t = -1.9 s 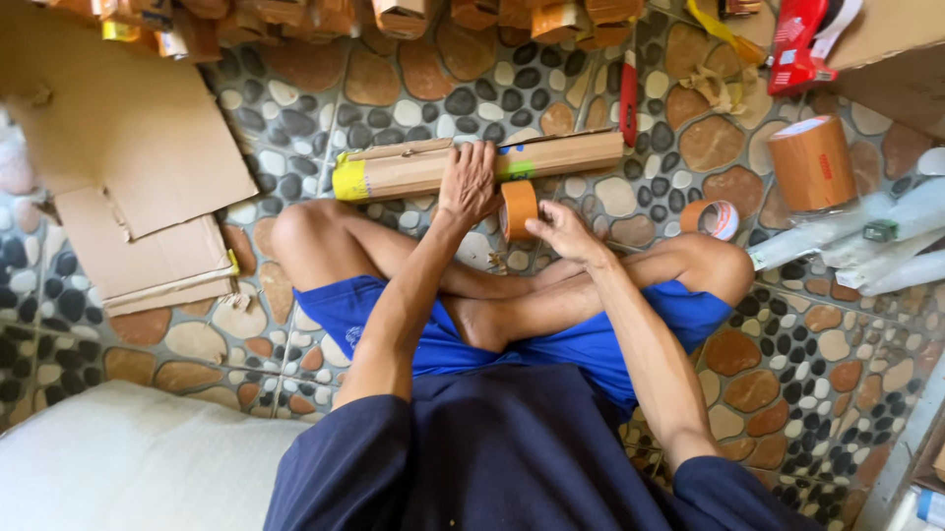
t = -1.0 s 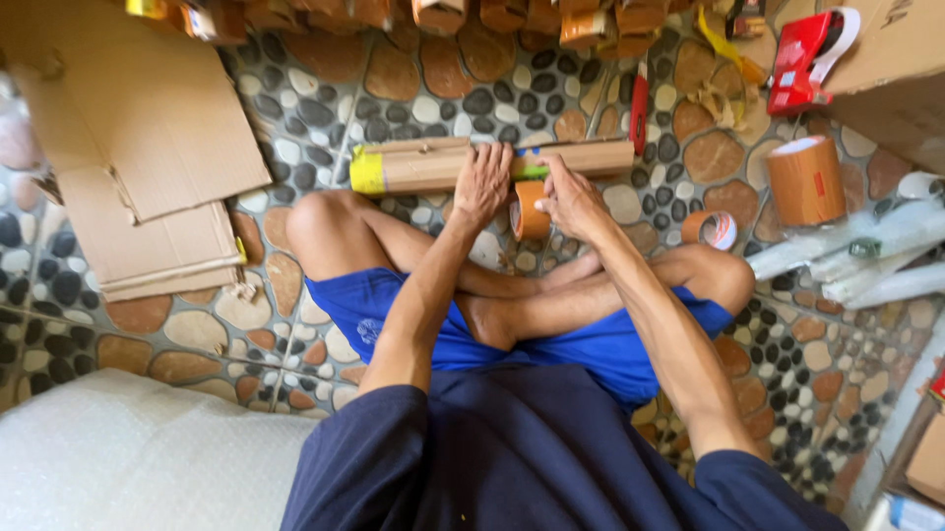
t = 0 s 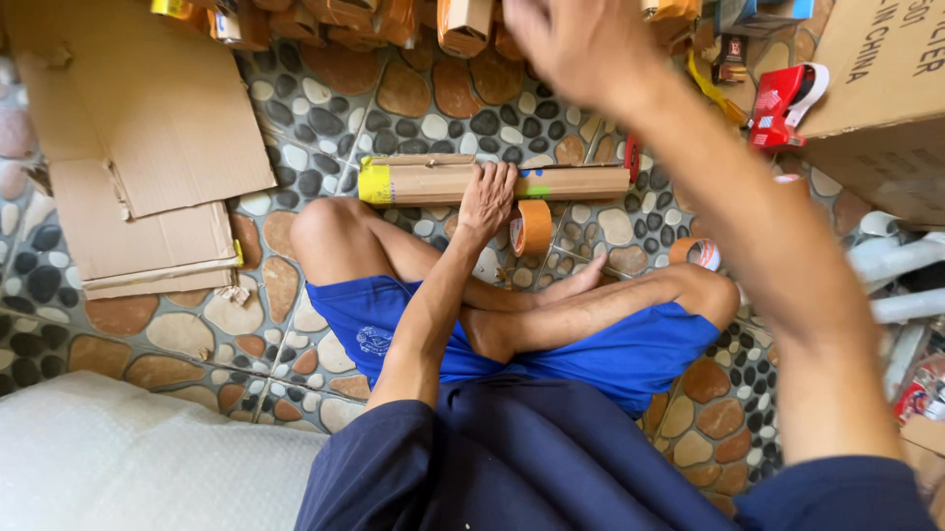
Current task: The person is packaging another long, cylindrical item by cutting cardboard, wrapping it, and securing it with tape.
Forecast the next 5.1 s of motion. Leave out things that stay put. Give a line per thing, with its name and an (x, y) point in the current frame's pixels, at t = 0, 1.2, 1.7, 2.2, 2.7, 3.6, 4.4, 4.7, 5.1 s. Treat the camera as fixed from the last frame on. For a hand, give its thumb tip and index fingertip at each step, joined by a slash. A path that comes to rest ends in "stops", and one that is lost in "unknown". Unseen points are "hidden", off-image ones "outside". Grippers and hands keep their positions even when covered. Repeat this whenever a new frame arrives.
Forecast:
cardboard tube package with yellow end: (495, 181) (497, 183) (494, 182) (497, 184) (504, 182) (600, 245) (461, 187) stops
orange packing tape roll: (532, 227) (533, 227) (531, 229) (530, 226) (533, 227) (611, 254) (480, 244) (535, 245) (602, 219)
left hand: (510, 196)/(515, 165) (508, 198)/(517, 167) (515, 219)/(514, 167) (515, 216)/(516, 171) (518, 207)/(516, 180) (638, 276)/(619, 218) (504, 208)/(507, 180) (497, 200)/(486, 189) (505, 197)/(490, 183)
right hand: (509, 10)/(516, 16) (544, 234)/(535, 215) (553, 259)/(553, 254) (512, 174)/(516, 136) (506, 175)/(514, 155) (594, 233)/(595, 237) (465, 222)/(465, 219) (525, 262)/(532, 252) (564, 223)/(590, 227)

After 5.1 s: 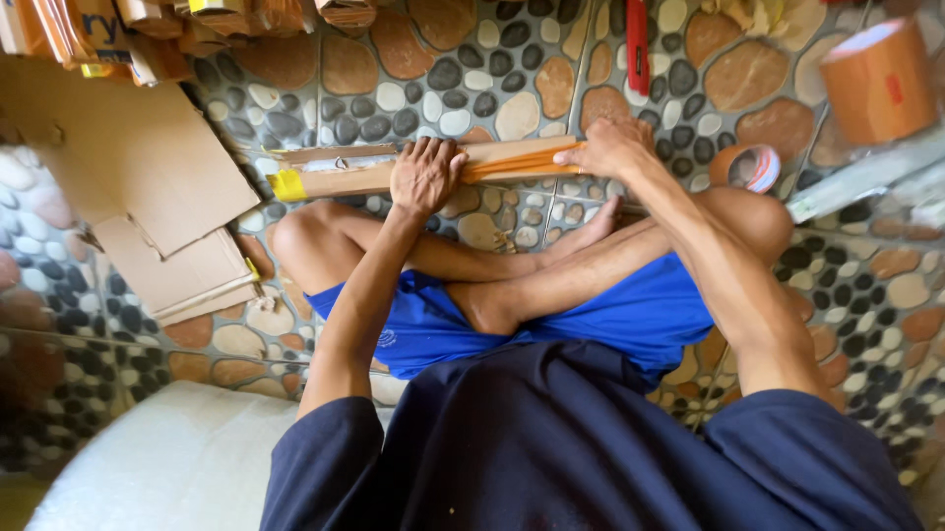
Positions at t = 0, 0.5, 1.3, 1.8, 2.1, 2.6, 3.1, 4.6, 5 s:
cardboard tube package with yellow end: (425, 167) (437, 143) (291, 283) (311, 268) (315, 256) (441, 261) (424, 298) (440, 326) (407, 327)
orange packing tape roll: (602, 153) (625, 170) (502, 299) (506, 283) (598, 318) (240, 215) (186, 178) outside (467, 462)
left hand: (475, 159)/(460, 144) (553, 182)/(545, 123) (92, 336)/(161, 273) (222, 228)/(125, 278) (457, 277)/(457, 232) (413, 211)/(370, 157) (350, 188)/(341, 180) (390, 186)/(301, 132) (315, 241)/(280, 190)
right hand: (553, 170)/(594, 163) (602, 156)/(602, 157) (477, 296)/(503, 274) (485, 276)/(504, 271) (614, 284)/(624, 272) (411, 287)/(461, 187) (404, 293)/(424, 239) (469, 416)/(496, 381) (458, 362)/(482, 348)

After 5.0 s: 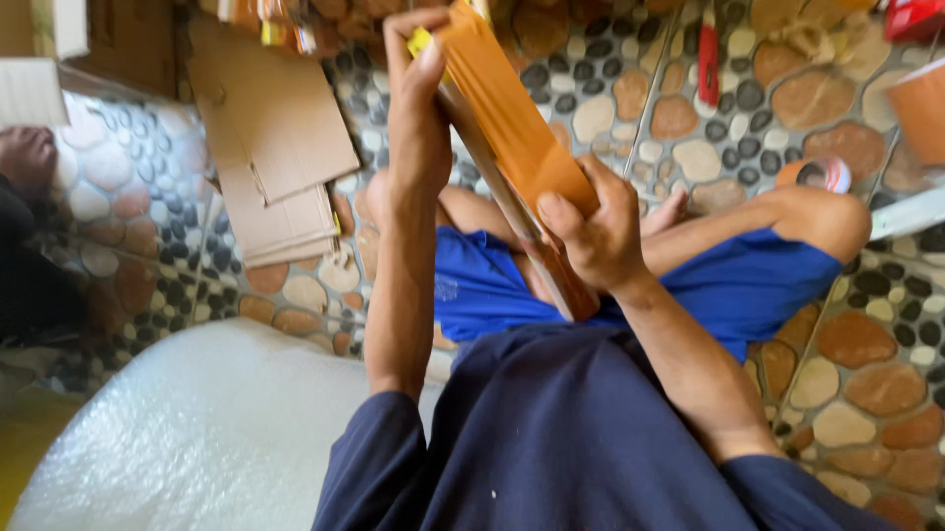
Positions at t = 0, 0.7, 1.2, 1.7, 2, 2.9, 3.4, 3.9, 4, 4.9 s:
cardboard tube package with yellow end: (502, 184) (383, 247) (439, 179) (517, 173) (505, 175) (457, 170) (633, 68) outside outside outside
orange packing tape roll: (569, 192) (554, 244) (631, 172) (673, 190) (677, 196) stops
red utility knife: (707, 63) (707, 63) (707, 63) (707, 63) (707, 63) (696, 213) (651, 175) (618, 147) stops
cardboard sheet with blue lettering: (273, 111) (273, 111) (273, 111) (273, 111) (273, 111) (273, 111) (273, 111) (273, 111) (273, 111) (236, 151)
left hand: (456, 75)/(438, 39) (224, 228)/(247, 220) (569, 206)/(608, 150) (645, 211)/(663, 186) (640, 217)/(663, 191) (608, 212)/(619, 202) (680, 45)/(676, 17) (382, 28)/(359, 15) (352, 72)/(329, 78) (297, 187)/(291, 188)
right hand: (547, 199)/(563, 211) (519, 259)/(553, 255) (594, 194)/(624, 190) (651, 183)/(653, 189) (654, 165)/(656, 151) (718, 208)/(710, 213) (631, 192)/(682, 171) (538, 79)/(590, 13) outside (665, 208)/(697, 216)

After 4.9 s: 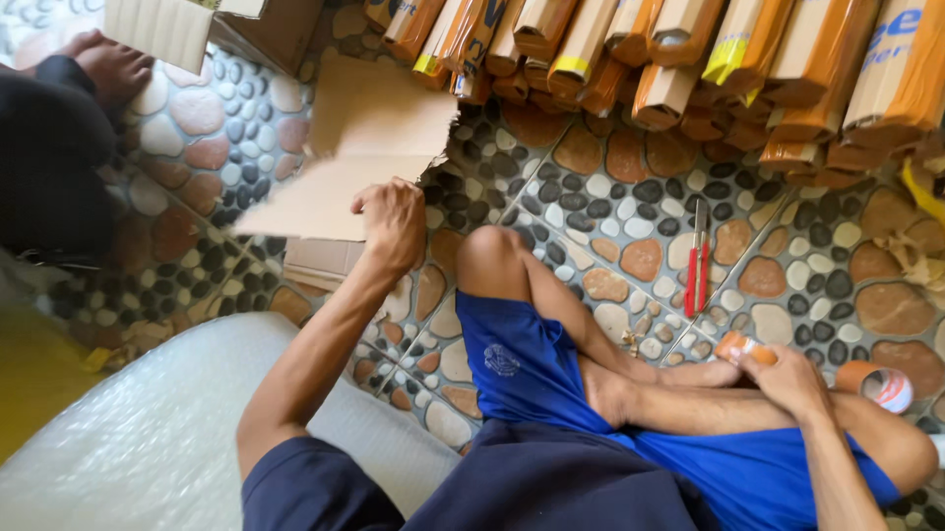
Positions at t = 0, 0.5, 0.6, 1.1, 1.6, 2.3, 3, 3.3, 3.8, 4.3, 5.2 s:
orange packing tape roll: (746, 353) (888, 299) (904, 263) stops
red utility knife: (695, 273) (695, 273) (695, 273) (821, 258) (815, 246) stops
cardboard sheet with blue lettering: (359, 162) (569, 299) (612, 301) (675, 283) (684, 269) (675, 252) (672, 269) (688, 257) (677, 250) (669, 266) (676, 262)
left hand: (396, 212)/(389, 210) (516, 288)/(522, 307) (542, 293)/(538, 309) (594, 267)/(585, 277) (590, 271)/(603, 263) (629, 280)/(652, 233) (663, 289)/(668, 283) (608, 270)/(602, 268) (606, 276)/(609, 265) (606, 292)/(613, 266) (620, 291)/(612, 266)
right hand: (734, 361)/(757, 378) (819, 305)/(870, 309) (755, 305)/(777, 297) (795, 320)/(814, 273) (730, 342)/(721, 324) (695, 308)/(712, 297) (714, 330)/(721, 319) (717, 330)/(732, 314) (692, 327)/(702, 322) (681, 327)/(698, 310) (666, 316)/(679, 308)

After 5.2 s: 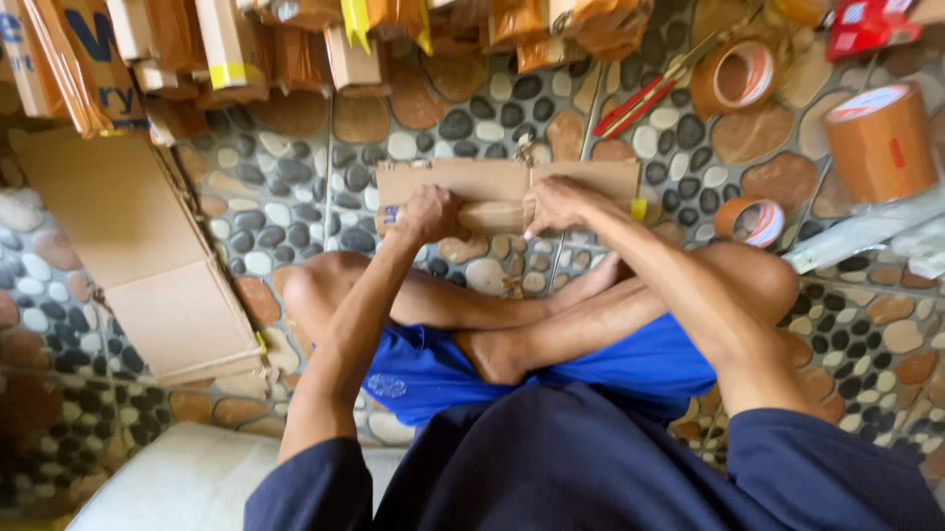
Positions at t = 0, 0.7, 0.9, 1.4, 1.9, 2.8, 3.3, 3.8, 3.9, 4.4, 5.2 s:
cardboard sheet with blue lettering: (508, 198) (490, 245) (503, 250) (491, 290) (497, 264) (490, 234) (494, 227) (489, 229) (488, 223) (512, 217) (489, 206)
left hand: (476, 246)/(461, 219) (490, 262)/(481, 225) (480, 274)/(446, 244) (467, 251)/(438, 256) (471, 305)/(484, 253) (454, 216)/(455, 197) (454, 195)/(448, 189) (427, 202)/(429, 198) (430, 204)/(429, 196) (441, 226)/(430, 189) (476, 264)/(476, 249)
right hand: (523, 256)/(534, 239) (522, 276)/(528, 224) (530, 278)/(561, 232) (515, 283)/(562, 266) (517, 257)/(545, 246) (544, 221)/(529, 193) (548, 207)/(546, 204) (526, 216)/(530, 201) (527, 209)/(531, 199) (592, 198)/(606, 166) outside

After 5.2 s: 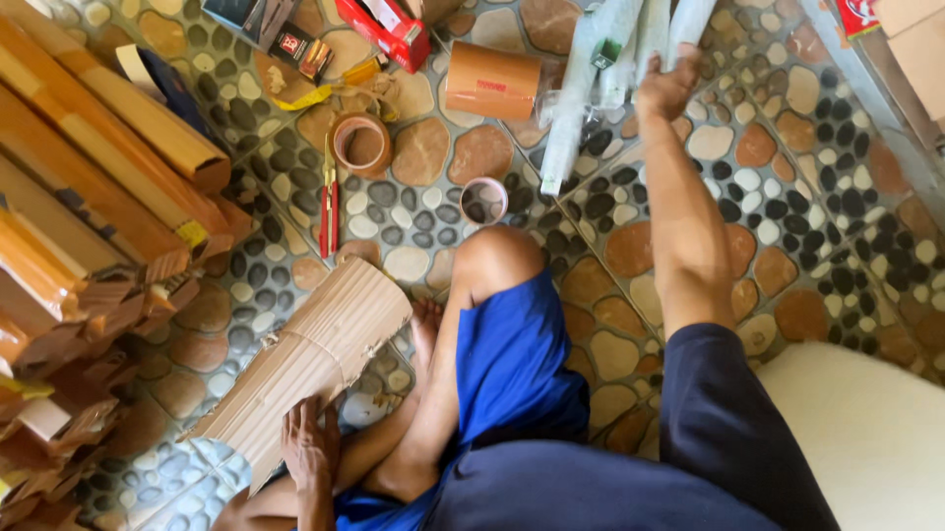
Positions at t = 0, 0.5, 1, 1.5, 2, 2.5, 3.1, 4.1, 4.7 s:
cardboard sheet with blue lettering: (303, 366) (305, 375) (302, 362) (287, 386) (278, 377) (281, 375) (282, 363) (283, 349) (279, 355)
bubble-wrapped white tube: (690, 22) (697, 16) (510, 142) (270, 440) (266, 429) hidden hidden hidden hidden
left hand: (332, 412)/(321, 402) (334, 418)/(322, 397) (337, 411)/(331, 399) (339, 410)/(336, 402) (323, 398)/(303, 401) (306, 378)/(288, 368) (339, 352)/(285, 346) (297, 349)/(287, 331) (331, 355)/(280, 340)
right hand: (663, 48)/(686, 45) (666, 66)/(711, 43) (518, 241)/(552, 183) (351, 376)/(323, 343) (330, 380)/(318, 362) (280, 362)/(291, 352) (267, 354)/(277, 342) (329, 365)/(306, 321) (323, 368)/(298, 323)

